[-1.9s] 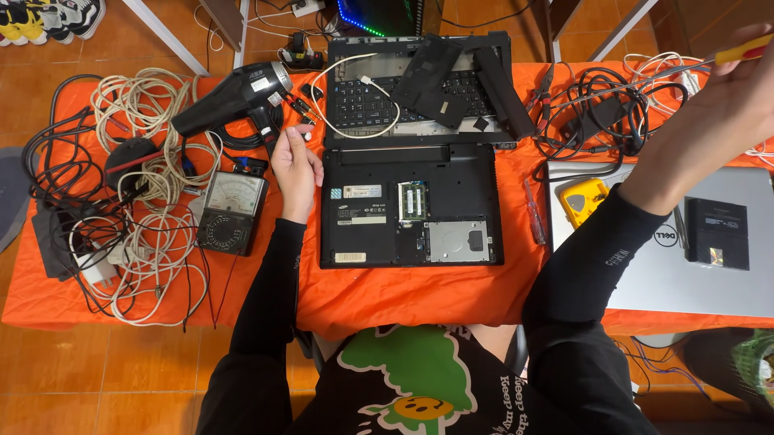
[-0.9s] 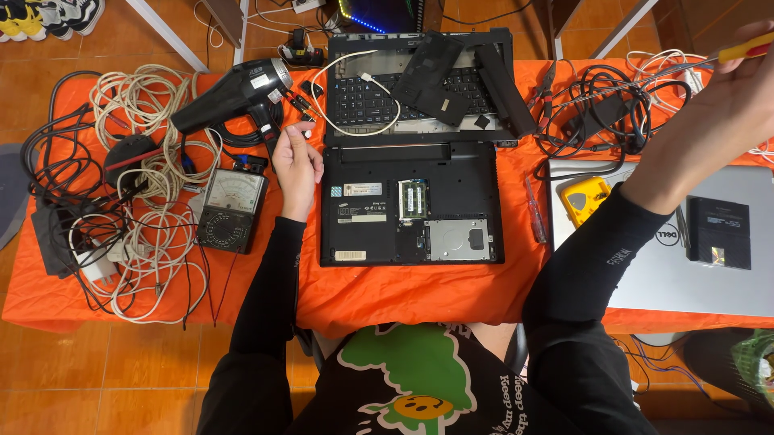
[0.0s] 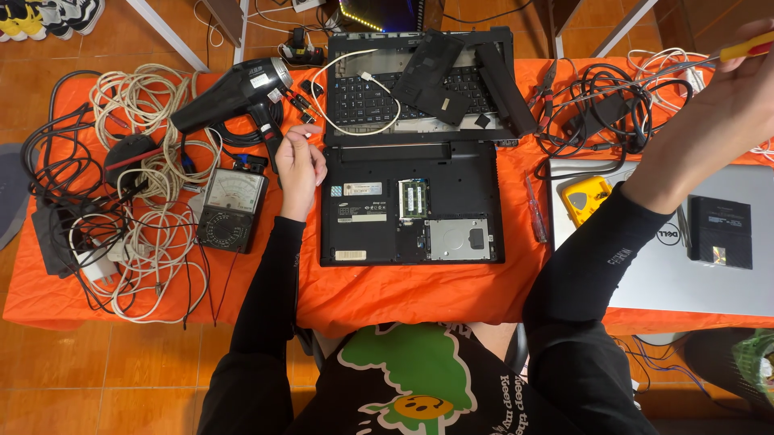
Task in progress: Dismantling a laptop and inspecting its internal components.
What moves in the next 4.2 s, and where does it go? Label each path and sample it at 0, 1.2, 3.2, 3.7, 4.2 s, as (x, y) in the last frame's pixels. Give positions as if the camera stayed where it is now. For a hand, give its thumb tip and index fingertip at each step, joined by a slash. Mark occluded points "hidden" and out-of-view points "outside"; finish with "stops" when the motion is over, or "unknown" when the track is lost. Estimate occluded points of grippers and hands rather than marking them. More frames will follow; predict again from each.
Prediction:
long screwdriver with yellow and red handle: (715, 57) (714, 60) hidden hidden (687, 64)
left hand: (292, 130)/(321, 132) (295, 129)/(319, 131) (288, 122)/(318, 123) (274, 123)/(313, 120) (271, 121)/(310, 119)

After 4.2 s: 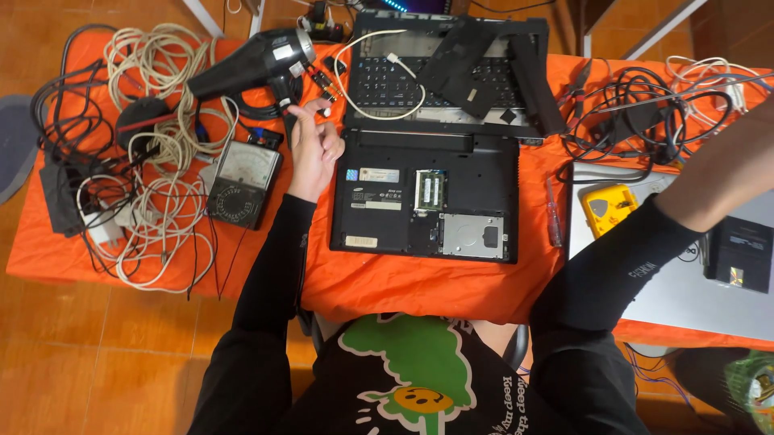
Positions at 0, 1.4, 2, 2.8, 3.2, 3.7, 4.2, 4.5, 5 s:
long screwdriver with yellow and red handle: (740, 82) (764, 63) (763, 61) (761, 63) (765, 66) (764, 68) (767, 70) outside outside
left hand: (290, 108)/(330, 108) (272, 112)/(313, 143) (280, 108)/(316, 136) (287, 107)/(319, 134) (296, 105)/(326, 124) (314, 102)/(335, 105) (342, 111)/(354, 103) (349, 114)/(357, 105) (360, 118)/(364, 110)
right hand: outside/(741, 106) outside outside outside outside outside outside outside outside

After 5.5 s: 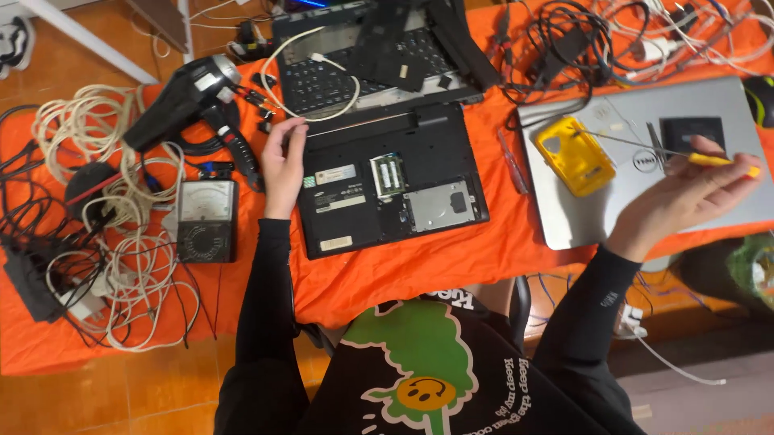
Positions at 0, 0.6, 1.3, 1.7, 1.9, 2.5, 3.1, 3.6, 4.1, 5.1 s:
long screwdriver with yellow and red handle: (686, 156) (670, 179) (664, 175) (667, 181) (665, 179) (671, 188) (668, 183) (602, 178) (565, 186) (561, 192)
right hand: (744, 170)/(730, 157) (706, 199)/(699, 191) (702, 192)/(694, 186) (703, 198)/(694, 191) (709, 199)/(692, 192) (715, 207)/(699, 196) (711, 204)/(703, 193) (646, 195)/(640, 187) (599, 199)/(596, 194) (593, 204)/(589, 198)

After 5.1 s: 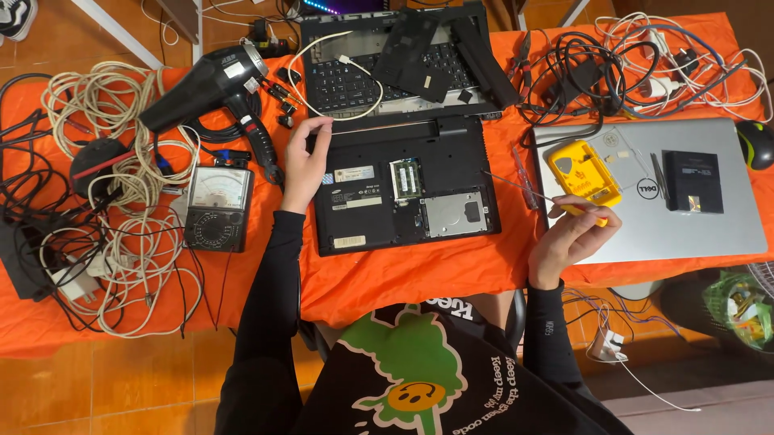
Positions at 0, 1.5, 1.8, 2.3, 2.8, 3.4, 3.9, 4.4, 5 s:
long screwdriver with yellow and red handle: (561, 205) (561, 205) (561, 204) (562, 203) (563, 202) (568, 193) (546, 121) (543, 121) (536, 129)
right hand: (592, 218)/(587, 213) (592, 217)/(587, 212) (592, 214)/(587, 210) (594, 211)/(591, 206) (595, 212)/(591, 207) (605, 201)/(603, 193) (557, 113)/(554, 98) (555, 116)/(552, 102) (546, 123)/(540, 100)

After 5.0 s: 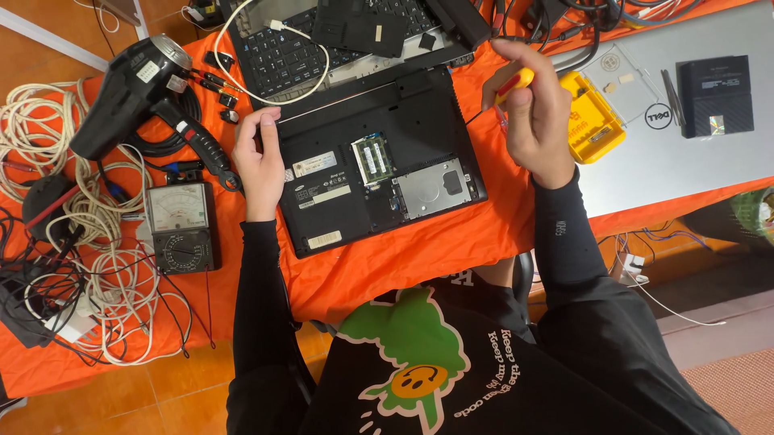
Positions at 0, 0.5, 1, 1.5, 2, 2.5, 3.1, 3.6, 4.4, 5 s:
long screwdriver with yellow and red handle: (499, 97) (470, 101) (423, 182) (364, 281) (347, 293) (401, 178) (530, 15) (487, 87) (492, 79) (481, 79)
left hand: (268, 117)/(278, 113) (266, 121)/(275, 115) (265, 123)/(273, 117) (271, 132)/(280, 127) (274, 126)/(282, 120) (272, 126)/(280, 121) (276, 132)/(284, 127) (270, 132)/(280, 127) stops
right hand: (513, 85)/(505, 50) (472, 94)/(486, 46) (443, 129)/(437, 110) (409, 247)/(390, 230) (365, 296)/(346, 287) (403, 193)/(403, 105) (542, 46)/outside (493, 79)/(499, 69) (498, 71)/(505, 60) unknown

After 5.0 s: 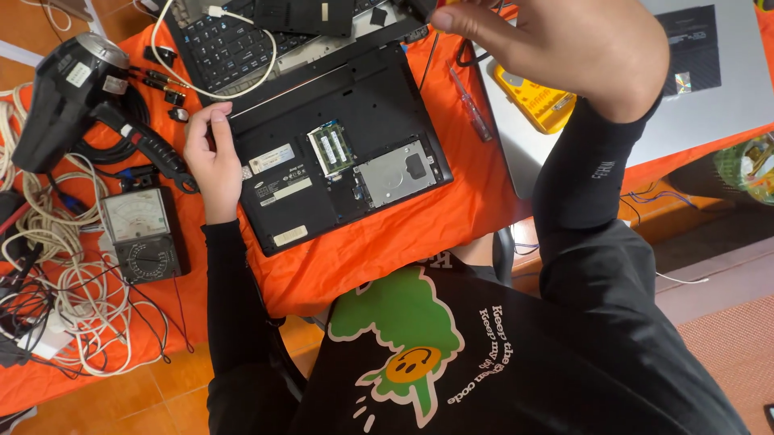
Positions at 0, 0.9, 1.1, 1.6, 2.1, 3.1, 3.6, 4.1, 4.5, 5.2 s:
long screwdriver with yellow and red handle: (433, 25) (415, 26) (413, 36) (401, 64) (401, 74) (407, 68) (407, 68) (406, 61) (406, 69) (419, 56)

